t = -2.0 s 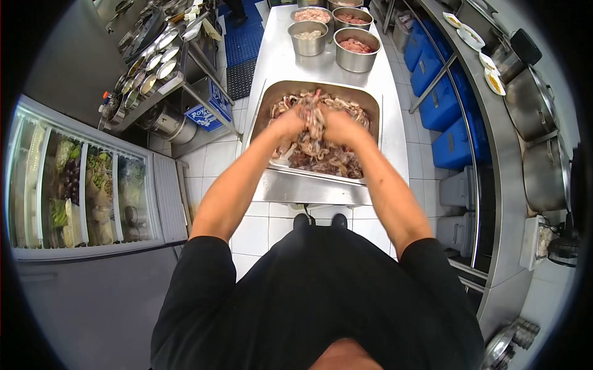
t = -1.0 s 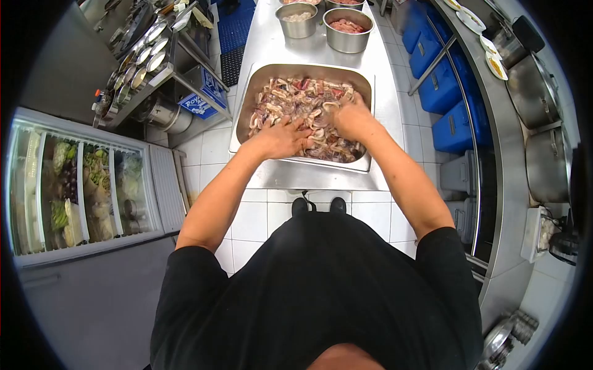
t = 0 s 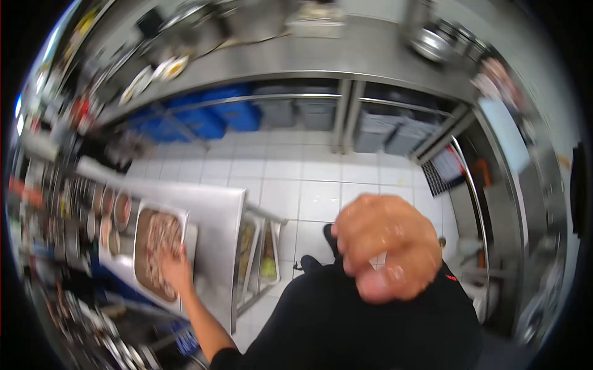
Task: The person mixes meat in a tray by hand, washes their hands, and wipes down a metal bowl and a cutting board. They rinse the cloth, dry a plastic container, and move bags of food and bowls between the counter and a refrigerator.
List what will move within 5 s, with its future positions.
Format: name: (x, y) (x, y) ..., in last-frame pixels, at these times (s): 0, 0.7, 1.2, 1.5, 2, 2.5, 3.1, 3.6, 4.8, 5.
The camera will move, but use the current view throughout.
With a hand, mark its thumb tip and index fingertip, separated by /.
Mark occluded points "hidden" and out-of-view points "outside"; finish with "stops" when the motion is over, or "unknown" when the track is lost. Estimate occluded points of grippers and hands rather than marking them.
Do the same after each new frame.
left hand: (182, 247)/(164, 244) (347, 232)/(337, 232) (445, 135)/(437, 132) (537, 160)/(534, 153) (545, 195)/(542, 192) (543, 185)/(543, 189) (547, 179)/(547, 185) (548, 185)/(548, 187) (544, 198)/(542, 197) (544, 190)/(541, 192)
right hand: (369, 292)/(355, 287) (531, 214)/(535, 205) (538, 200)/(537, 202) (545, 204)/(545, 208) (552, 192)/(547, 195) (544, 186)/(543, 185) (550, 184)/(548, 182) (545, 187)/(542, 189) (549, 185)/(544, 184) (551, 190)/(549, 187)

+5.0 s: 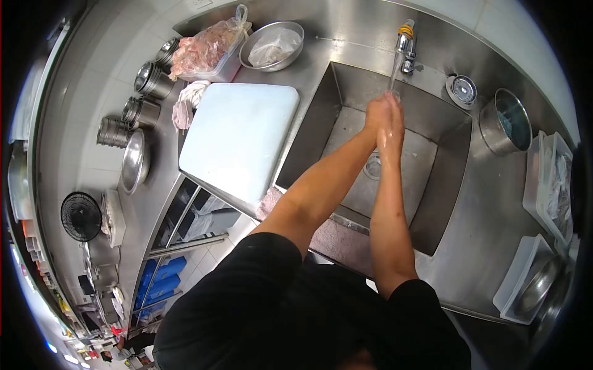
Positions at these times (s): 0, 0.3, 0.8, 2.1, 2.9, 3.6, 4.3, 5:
large steel mixing bowl: (134, 161) (134, 161) (134, 161) (134, 161) (128, 168) (117, 187) (155, 181) (146, 186)
pink cloth: (182, 115) (182, 115) (182, 115) (182, 115) (182, 115) (182, 115) (181, 117) (229, 113)
chrome faucet handle: (418, 68) (418, 68) (413, 76) (407, 81) stops
left hand: (388, 101)/(388, 106) (371, 92)/(386, 97) (400, 149)/(389, 139) (247, 333)/(253, 332) (222, 307)/(228, 306) (167, 261)/(170, 256) (134, 206)/(123, 208) (123, 208)/(117, 207)
right hand: (385, 103)/(382, 95) (378, 91)/(376, 97) (408, 97)/(413, 83) (168, 183)/(168, 164) (127, 142)/(128, 131) (122, 133)/(105, 111) (169, 117)/(176, 101) (211, 106)/(215, 90)

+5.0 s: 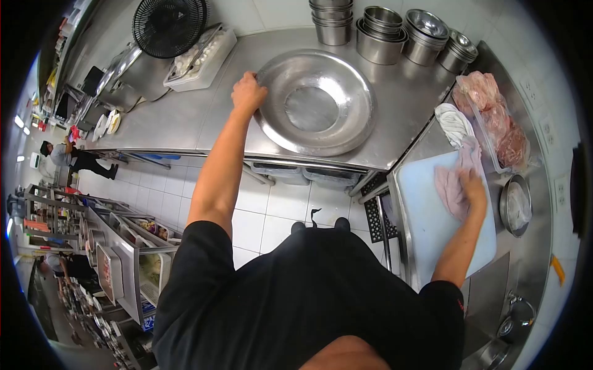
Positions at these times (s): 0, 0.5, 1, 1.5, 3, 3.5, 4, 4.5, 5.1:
large steel mixing bowl: (314, 103) (310, 104) (302, 94) (357, 60) (373, 61) (363, 63) (367, 60) (321, 61) (312, 66)
pink cloth: (456, 183) (462, 183) (464, 187) (407, 45) (384, 102) (439, 80) (289, 49) (319, 124) (291, 108)
left hand: (262, 89)/(251, 75) (267, 75)/(254, 63) (258, 61)/(256, 59) (292, 60)/(283, 46) (298, 49)/(289, 21) (297, 68)/(287, 47) (271, 70)/(295, 55) (265, 85)/(273, 82) (264, 95)/(268, 93)
right hand: (466, 173)/(476, 164) (474, 182)/(483, 169) (477, 183)/(484, 172) (419, 36)/(434, 15) (388, 116)/(384, 95) (447, 84)/(448, 64) (292, 65)/(279, 45) (327, 132)/(320, 128) (297, 108)/(286, 100)

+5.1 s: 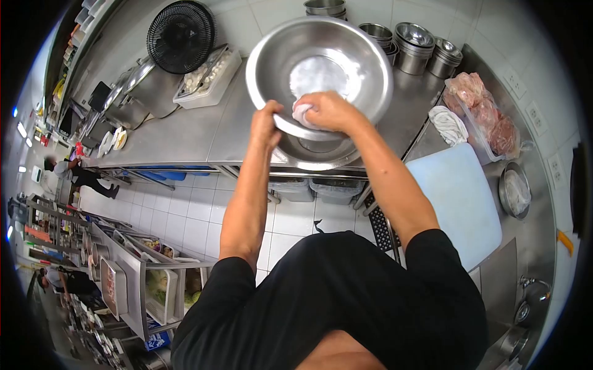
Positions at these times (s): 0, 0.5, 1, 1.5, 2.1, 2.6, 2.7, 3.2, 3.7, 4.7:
large steel mixing bowl: (319, 78) (253, 84) (261, 85) stops
large steel mixing bowl: (318, 148) (318, 148) (360, 137) (366, 133) (374, 126) (358, 132) (364, 137) (360, 116) (358, 117) (399, 93)
pink cloth: (304, 114) (437, 155) (390, 90) (313, 117) (386, 108) (370, 125) (362, 102) (333, 144) (436, 138) (427, 80)
left hand: (278, 104)/(281, 103) (239, 99)/(246, 104) (322, 131)/(326, 129) (298, 116)/(320, 112) (334, 131)/(334, 120) (316, 129)/(319, 116) (320, 127)/(323, 116) (318, 120)/(315, 110) (320, 120)/(303, 100) (339, 89)/(345, 85)
right hand: (310, 112)/(300, 107) (444, 143)/(445, 130) (403, 88)/(403, 71) (317, 124)/(321, 113) (380, 109)/(387, 101) (370, 129)/(369, 121) (369, 114)/(363, 103) (332, 159)/(327, 142) (441, 136)/(445, 130) (436, 69)/(426, 68)

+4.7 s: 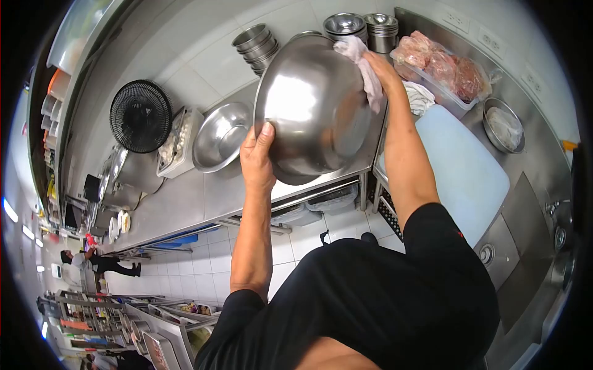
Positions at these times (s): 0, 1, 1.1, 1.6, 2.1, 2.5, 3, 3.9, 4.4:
large steel mixing bowl: (313, 108) (295, 95) (295, 93) (334, 125) (336, 142) (320, 127) (245, 119) (227, 106) (227, 106)
pink cloth: (362, 67) (353, 113) (373, 99) (404, 85) (332, 117) (296, 175) (451, 168) (470, 164) (445, 155)
left hand: (268, 126)/(276, 118) (247, 119)/(259, 107) (246, 121)/(260, 108) (306, 153)/(310, 136) (290, 170)/(283, 162) (268, 151)/(294, 155) (213, 159)/(208, 157) (282, 126)/(279, 120) (296, 184)/(293, 178)
right hand: (365, 51)/(356, 55) (357, 110)/(364, 91) (361, 96)/(375, 77) (407, 65)/(405, 61) (318, 102)/(319, 92) (301, 179)/(288, 175) (446, 160)/(443, 145) (475, 150)/(480, 140) (448, 112)/(452, 101)

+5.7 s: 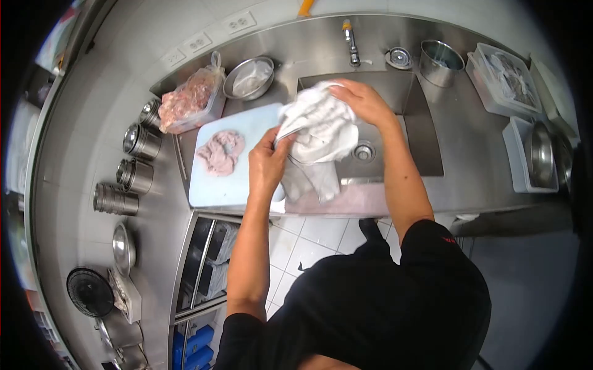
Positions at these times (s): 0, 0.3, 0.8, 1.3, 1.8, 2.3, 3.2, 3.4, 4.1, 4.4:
white cloth: (317, 134) (339, 131) (345, 116) (345, 115) (342, 113) (342, 117) (341, 107) (331, 87) (340, 97) (348, 101)
left hand: (290, 136)/(286, 131) (347, 93)/(345, 94) (352, 68)/(349, 71) (340, 92)/(333, 91) (350, 67)/(335, 68) (346, 76)/(341, 73) (349, 102)/(336, 84) (361, 91)/(352, 84) (337, 83)/(338, 83) (349, 94)/(350, 102)
right hand: (330, 92)/(328, 87) (371, 73)/(378, 66) (352, 57)/(352, 56) (352, 62)/(349, 63) (340, 70)/(340, 66) (343, 68)/(336, 64) (342, 82)/(332, 80) (340, 61)/(332, 58) (353, 79)/(350, 84) (341, 91)/(342, 82)

